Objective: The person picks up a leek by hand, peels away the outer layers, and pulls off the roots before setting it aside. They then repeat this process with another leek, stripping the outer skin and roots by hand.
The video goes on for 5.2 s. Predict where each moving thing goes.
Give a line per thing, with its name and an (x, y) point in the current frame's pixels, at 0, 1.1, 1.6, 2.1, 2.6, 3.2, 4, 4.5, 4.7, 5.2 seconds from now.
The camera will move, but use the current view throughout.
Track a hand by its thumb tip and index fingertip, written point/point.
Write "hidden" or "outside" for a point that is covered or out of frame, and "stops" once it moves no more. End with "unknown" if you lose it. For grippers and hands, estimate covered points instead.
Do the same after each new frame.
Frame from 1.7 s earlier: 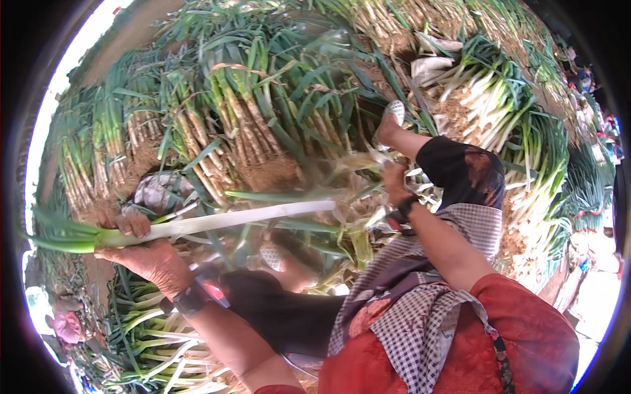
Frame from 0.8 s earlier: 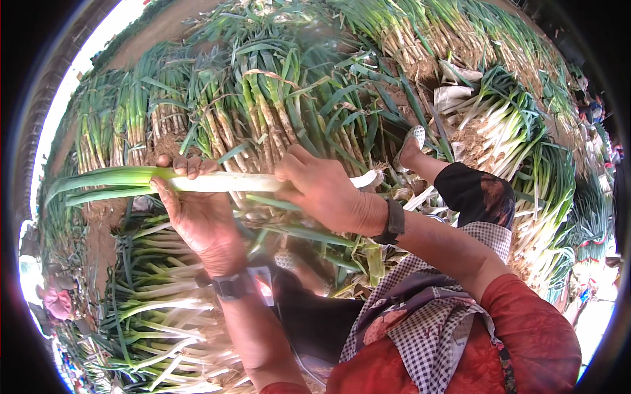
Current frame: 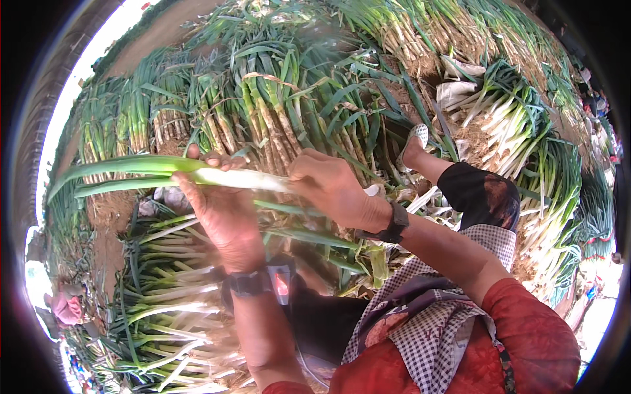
long white leek: (207, 175) (225, 204) (188, 214) (145, 272) hidden hidden hidden hidden hidden hidden
slender leek with green leaves: hidden hidden hidden hidden hidden hidden hidden (355, 143) (368, 136) (325, 164)
left hand: (175, 178)/(195, 148) (120, 233)/(132, 210) (151, 216)/(157, 191) (112, 293)/(111, 284) (141, 266)/(137, 248) (281, 171)/(292, 164) (304, 175)/(314, 175) (309, 167)/(318, 168) (305, 166)/(313, 167) (302, 143)/(318, 147)
right hand: (292, 188)/(299, 178) (400, 168)/(401, 161) (366, 214)/(361, 212) (386, 218)/(384, 212) (369, 202)/(375, 201) (409, 149)/(409, 144) (361, 171)/(362, 177) (358, 184)/(358, 188) (367, 174)/(366, 180) (357, 258)/(367, 246)

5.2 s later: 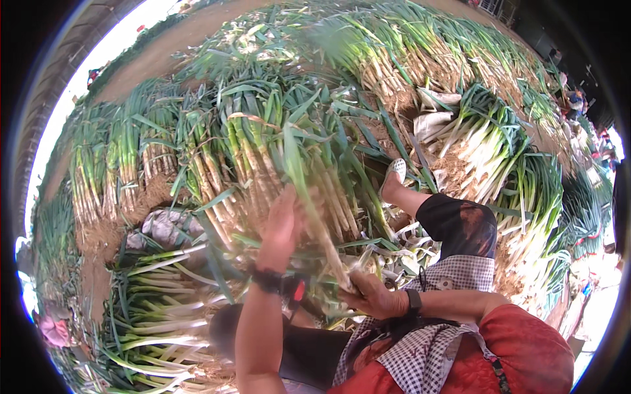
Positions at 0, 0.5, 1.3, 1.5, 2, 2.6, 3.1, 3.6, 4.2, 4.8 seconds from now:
slender leek with green leaves: (310, 207) (250, 199) (264, 193) (264, 198) (273, 194) (265, 198) (252, 202) (252, 200) (263, 202) (259, 181)
left hand: (289, 187)/(304, 190) (219, 186)/(224, 181) (248, 196)/(260, 182) (244, 195)/(256, 179) (261, 191)/(265, 177) (252, 187)/(252, 183) (234, 190)/(230, 187) (234, 188)/(228, 183) (252, 189)/(239, 178) (264, 190)/(274, 185)
right hand: (343, 292)/(351, 281) (318, 243)/(322, 236) (315, 219)/(312, 215) (319, 224)/(319, 209) (308, 238)/(316, 224) (315, 243)/(302, 236) (312, 241)/(305, 229) (333, 264)/(329, 259) (322, 262)/(317, 253) (311, 237)/(314, 233)

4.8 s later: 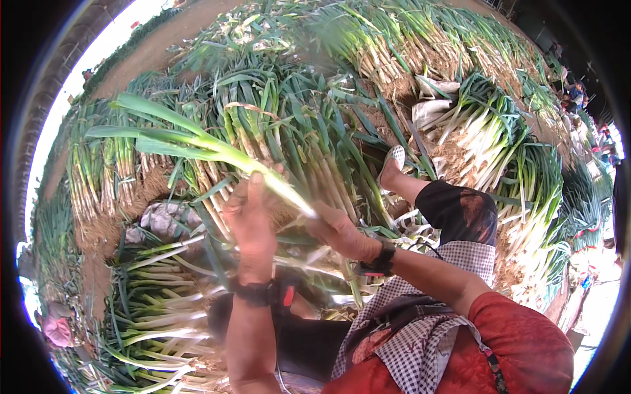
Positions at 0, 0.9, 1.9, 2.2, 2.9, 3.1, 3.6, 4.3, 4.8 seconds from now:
slender leek with green leaves: (251, 167) (228, 137) (227, 180) (237, 176) (204, 195) (223, 200) (189, 229) (201, 228) (200, 223)
left hand: (256, 176)/(266, 171) (271, 217)/(280, 213) (201, 176)/(219, 155) (213, 175)/(229, 155) (164, 193)/(174, 166) (178, 186)/(194, 157) (133, 209)/(148, 187) (144, 214)/(156, 191) (144, 209)/(149, 199)
right hand: (305, 224)/(309, 220) (303, 201)/(298, 230) (297, 223)/(295, 211) (281, 216)/(282, 202) (326, 247)/(326, 236) (278, 225)/(263, 207) (376, 241)/(372, 239) (293, 250)/(294, 241) (299, 253)/(300, 244)

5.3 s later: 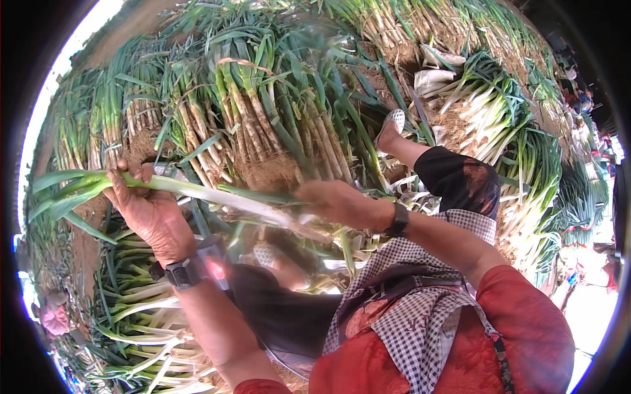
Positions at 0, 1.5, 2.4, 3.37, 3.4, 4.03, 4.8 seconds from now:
slender leek with green leaves: (187, 189) (199, 203) (200, 197) (197, 206) (198, 208) (196, 202) (210, 202)
left hand: (111, 175)/(118, 170) (108, 187)/(112, 184) (104, 190)/(106, 177) (106, 180)/(118, 152) (106, 180)/(119, 152) (103, 185)/(116, 159) (119, 190)/(136, 174)
right hand: (311, 214)/(306, 202) (311, 229)/(302, 235) (296, 215)/(293, 206) (337, 182)/(339, 189) (338, 184)/(340, 186) (364, 170)/(365, 167) (312, 214)/(309, 210)

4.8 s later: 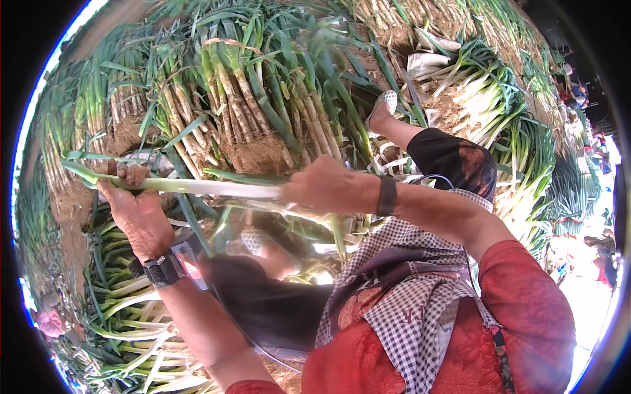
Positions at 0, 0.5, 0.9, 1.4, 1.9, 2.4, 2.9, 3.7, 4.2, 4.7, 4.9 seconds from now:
slender leek with green leaves: (192, 186) (199, 168) (218, 163) (184, 173) (190, 189) (413, 67) (572, 208) hidden hidden hidden hidden
thick leafy leek: hidden hidden hidden hidden hidden hidden hidden hidden (329, 121) (307, 140) (322, 126)
left hand: (98, 180)/(115, 161) (101, 170)/(117, 162) (125, 148)/(143, 143) (92, 181)/(109, 163) (91, 190)/(96, 170) (394, 15)/(385, 13) (392, 114)/(379, 112) (224, 136)/(220, 130) (260, 195)/(254, 167) (274, 178)/(271, 149) (277, 173)/(272, 147)
right hand: (301, 197)/(297, 192) (342, 150)/(335, 136) (332, 164)/(333, 164) (350, 157)/(346, 150) (345, 193)/(342, 187) (415, 160)/(409, 140) (567, 215)/(568, 217) (351, 121)/(354, 119) (328, 150)/(332, 155) (309, 194)/(307, 192) (317, 157)/(314, 160)

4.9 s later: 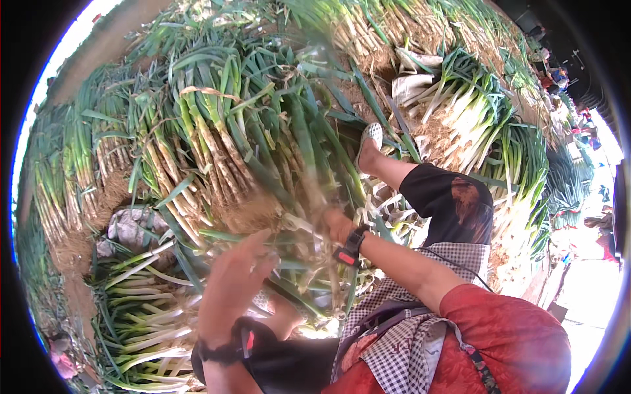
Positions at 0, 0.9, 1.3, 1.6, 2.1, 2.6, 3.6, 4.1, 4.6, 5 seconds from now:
thick leafy leek: (311, 177) (206, 207) (213, 216) (217, 211) (214, 204) (229, 197) (202, 197) (167, 235) (164, 239) (162, 178)
left hand: (273, 261)/(263, 231) (182, 198)/(191, 177) (189, 210)/(197, 187) (172, 224)/(196, 194) (183, 207)/(200, 180) (224, 211)/(219, 181) (222, 233)/(213, 197) (236, 264)/(260, 255) (265, 282)/(263, 257) (169, 238)/(172, 203)
right hand: (309, 210)/(307, 213) (297, 268)/(291, 247) (242, 231)/(237, 215) (284, 227)/(281, 220) (301, 267)/(302, 254) (302, 258)/(308, 245) (309, 275)/(309, 277) (307, 310)/(319, 307) (310, 328)/(322, 326) (284, 288)/(279, 274)

